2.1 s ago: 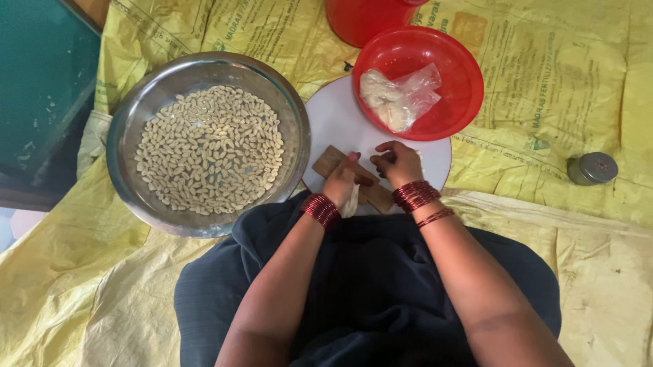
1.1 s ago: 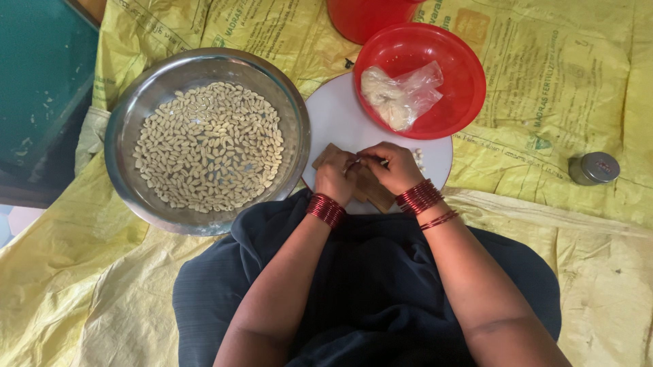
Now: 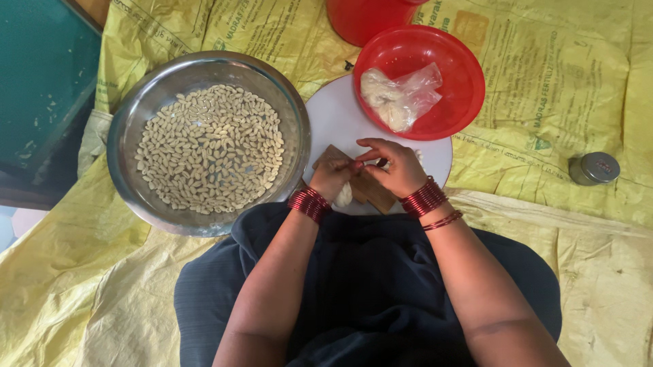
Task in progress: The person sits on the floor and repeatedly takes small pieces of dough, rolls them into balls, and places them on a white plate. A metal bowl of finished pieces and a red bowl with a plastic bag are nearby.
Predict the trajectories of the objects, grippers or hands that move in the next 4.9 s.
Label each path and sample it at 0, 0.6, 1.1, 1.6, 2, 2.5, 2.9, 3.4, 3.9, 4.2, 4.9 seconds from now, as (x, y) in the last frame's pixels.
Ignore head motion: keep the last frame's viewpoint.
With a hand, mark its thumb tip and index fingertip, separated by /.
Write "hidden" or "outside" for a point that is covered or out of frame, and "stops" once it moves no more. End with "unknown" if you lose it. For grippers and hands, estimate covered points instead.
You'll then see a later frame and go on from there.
small dough ball: (357, 163) (420, 129) hidden hidden hidden hidden hidden hidden hidden hidden hidden
small dough ball: hidden hidden hidden hidden hidden hidden (382, 157) (369, 157) (356, 157) (363, 158) (363, 156)
left hand: (359, 165)/(362, 170) (342, 152)/(348, 161) (339, 156)/(350, 166) (323, 146)/(353, 139) (334, 154)/(344, 129) (324, 145)/(337, 134) (358, 167)/(355, 143) (351, 170)/(359, 160) (353, 159)/(356, 160) (357, 157)/(359, 169) (354, 157)/(360, 167)
right hand: (365, 167)/(359, 140) (419, 128)/(418, 125) (403, 155)/(406, 152) (368, 158)/(358, 161) (353, 171)/(347, 166) (354, 165)/(354, 163) (387, 148)/(384, 149) (372, 158)/(366, 163) (364, 161)/(363, 156) (365, 165)/(364, 148) (365, 160)/(369, 127)

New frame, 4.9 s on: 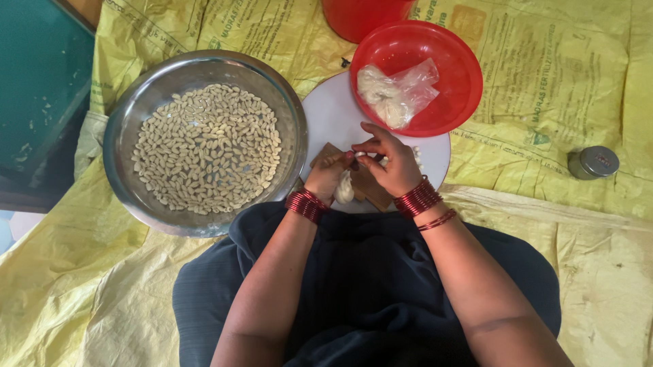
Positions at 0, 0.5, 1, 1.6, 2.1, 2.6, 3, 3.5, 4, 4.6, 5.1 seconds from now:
lump of white dough: (345, 189) (342, 187) (342, 193) hidden hidden hidden hidden (328, 180) (337, 184) (343, 191) (343, 194)
flat wooden board: (353, 177) (353, 177) (353, 177) (353, 177) (345, 189) (346, 184) (341, 168) (361, 146) (354, 186) (347, 179) (347, 179)
small dough ball: (359, 154) (355, 152) (361, 158) (406, 153) hidden hidden hidden hidden hidden hidden hidden
left hand: (351, 155)/(356, 165) (348, 152)/(352, 162) (356, 157)/(361, 164) (349, 200)/(357, 173) (341, 187)/(349, 177) (341, 182)/(348, 179) (319, 170)/(312, 165) (297, 142)/(320, 144) (308, 148)/(329, 131) (330, 147)/(337, 141) (333, 146)/(344, 145)
right hand: (361, 158)/(364, 125) (362, 159)/(367, 120) (360, 165)/(365, 123) (412, 150)/(410, 148) (408, 153)/(406, 150) (379, 172)/(371, 160) (351, 200)/(356, 158) (366, 166)/(373, 142) (350, 169)/(345, 170) (348, 169)/(352, 164) (368, 159)/(363, 156)

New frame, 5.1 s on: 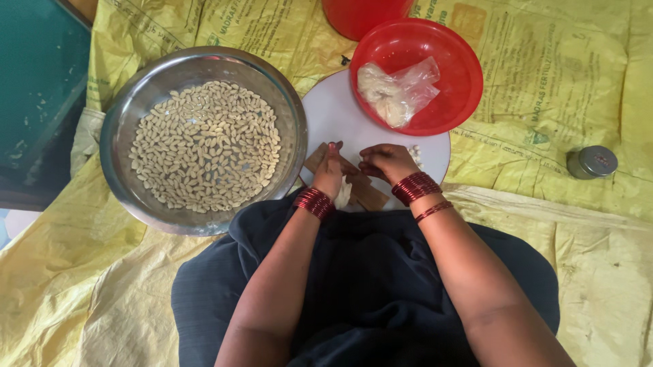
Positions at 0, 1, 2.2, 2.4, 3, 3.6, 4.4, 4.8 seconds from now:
small dough ball: hidden (358, 151) (414, 137) (424, 134) hidden hidden hidden hidden
left hand: (333, 144)/(344, 143) (354, 156)/(357, 149) (346, 157)/(353, 164) (350, 157)/(353, 171) (340, 155)/(349, 165) (330, 142)/(343, 162) (337, 144)/(362, 157) (327, 140)/(363, 154)
right hand: (368, 157)/(363, 154) (367, 154)/(363, 149) (383, 137)/(385, 125) (428, 124)/(424, 126) (404, 148)/(408, 148) (347, 177)/(349, 173) (357, 175)/(348, 167) (357, 182)/(353, 176)

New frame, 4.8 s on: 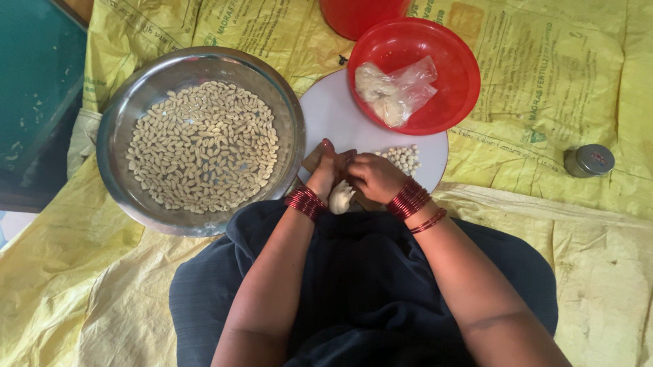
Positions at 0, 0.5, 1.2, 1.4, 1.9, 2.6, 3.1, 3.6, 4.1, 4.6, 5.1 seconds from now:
lump of white dough: (341, 198) (340, 188) (343, 185) (344, 184) (347, 182) (341, 188) (345, 187) (338, 193) (339, 192) (339, 187) (344, 190)
left hand: (325, 140)/(360, 153) (346, 152)/(354, 150) (350, 160)/(353, 154) (353, 161)/(359, 148) (352, 153)/(352, 148) (355, 157)/(359, 162) (355, 153)/(360, 158) (337, 155)/(339, 167) (332, 160)/(340, 165) (324, 142)/(334, 154) (335, 150)/(341, 162)
right hand: (355, 182)/(351, 176) (366, 153)/(363, 148) (368, 149)/(363, 149) (368, 151)/(366, 146) (363, 154)/(362, 149) (359, 164)/(360, 128) (362, 160)/(366, 138) (429, 125)/(427, 123) (406, 146)/(406, 147) (342, 182)/(342, 177) (349, 166)/(353, 160)

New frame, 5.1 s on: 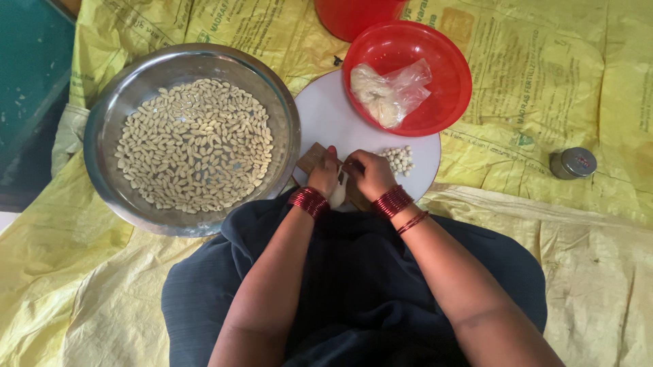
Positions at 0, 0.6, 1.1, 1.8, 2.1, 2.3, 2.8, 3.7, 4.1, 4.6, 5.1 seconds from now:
lump of white dough: (338, 191) (340, 198) (337, 192) (334, 187) (334, 184) (335, 188) (337, 182) (355, 192) (355, 189) (343, 207) (345, 213)
left hand: (330, 151)/(335, 163) (351, 166)/(358, 170) (347, 163)/(348, 171) (338, 159)/(346, 165) (332, 157)/(340, 163) (342, 153)/(344, 162) (344, 154)/(349, 160) (369, 159)/(376, 167) (357, 140)/(375, 158) (343, 159)/(359, 174) (342, 160)/(355, 171)
right hand: (345, 166)/(348, 161) (360, 161)/(356, 159) (358, 162)/(350, 154) (365, 149)/(359, 148) (368, 146)/(364, 141) (365, 150)/(361, 141) (358, 153)/(355, 136) unknown

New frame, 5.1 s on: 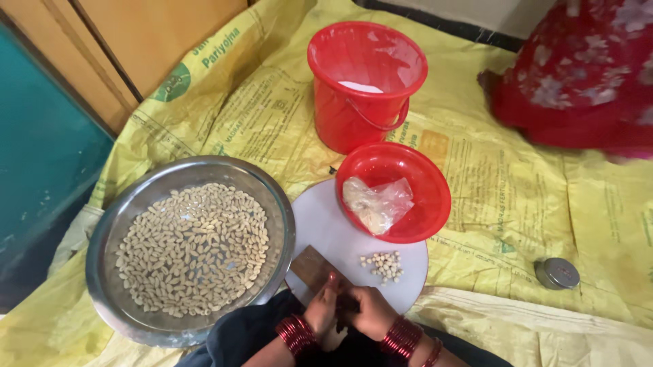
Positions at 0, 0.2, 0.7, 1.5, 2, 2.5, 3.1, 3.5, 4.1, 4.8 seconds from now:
lump of white dough: (334, 335) (334, 336) (332, 325) (327, 320) (331, 319) (332, 318) (329, 319) (320, 318) (345, 324) (339, 320)
left hand: (331, 278)/(344, 288) (336, 283)/(346, 295) (335, 292)/(345, 291) (342, 287)/(347, 289) (341, 281)/(345, 290) (342, 278)/(345, 287) (342, 279)/(345, 288) (323, 277)/(334, 286) (347, 292)/(355, 298) (323, 261)/(357, 272)
right hand: (339, 312)/(336, 305) (340, 300)/(339, 292) (348, 297)/(347, 290) (348, 291)/(345, 285) (349, 286)/(345, 281) (349, 292)/(340, 278) (350, 290)/(340, 277) (382, 246)/(392, 240) (396, 267)/(394, 263) (350, 308)/(342, 297)

